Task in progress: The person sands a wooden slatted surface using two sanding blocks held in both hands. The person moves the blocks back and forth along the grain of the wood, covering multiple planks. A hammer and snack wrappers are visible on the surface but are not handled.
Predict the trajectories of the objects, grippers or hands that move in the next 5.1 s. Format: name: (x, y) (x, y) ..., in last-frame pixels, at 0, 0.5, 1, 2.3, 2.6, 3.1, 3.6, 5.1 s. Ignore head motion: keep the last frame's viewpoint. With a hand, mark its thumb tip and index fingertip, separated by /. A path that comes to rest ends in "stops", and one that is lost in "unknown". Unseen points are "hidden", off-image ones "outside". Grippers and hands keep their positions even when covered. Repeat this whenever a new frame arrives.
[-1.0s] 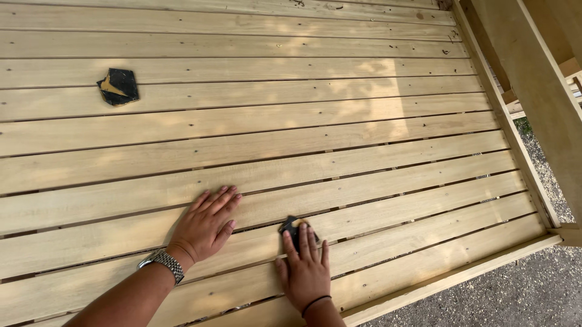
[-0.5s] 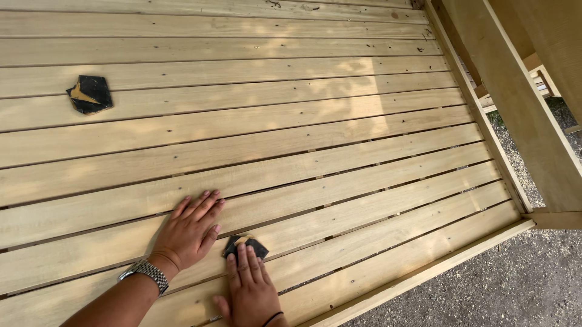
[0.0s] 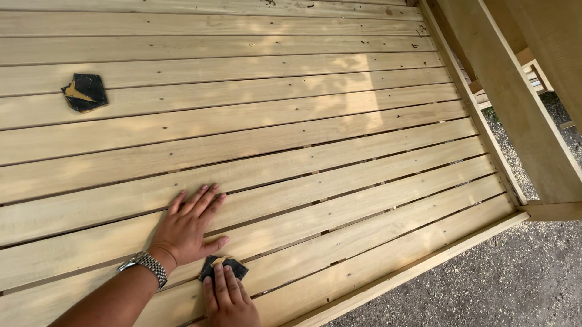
black folded sandpaper piece: (223, 270) (264, 263) (281, 252) (272, 268) (374, 252) (388, 251) (405, 246) (352, 290)
left hand: (230, 236)/(225, 191) (228, 235)/(223, 191) (227, 233)/(223, 190) (239, 257)/(243, 220) (235, 259)/(241, 222) (233, 261)/(239, 224) (232, 263)/(238, 225) (324, 296)/(341, 272)
right hand: (203, 310)/(227, 264) (234, 296)/(261, 261) (251, 288)/(273, 256) (247, 298)/(271, 267) (329, 261)/(363, 250) (346, 249)/(379, 245) (372, 237)/(400, 237) (361, 306)/(361, 284)

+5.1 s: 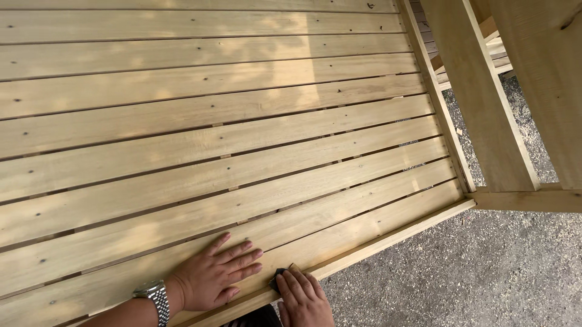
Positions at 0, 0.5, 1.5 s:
black folded sandpaper piece: (281, 279) (288, 278) (324, 256)
left hand: (238, 289)/(259, 264) (242, 291)/(262, 265) (263, 306)/(281, 268)
right hand: (288, 296)/(293, 273) (292, 284)/(298, 272) (315, 277)/(329, 251)

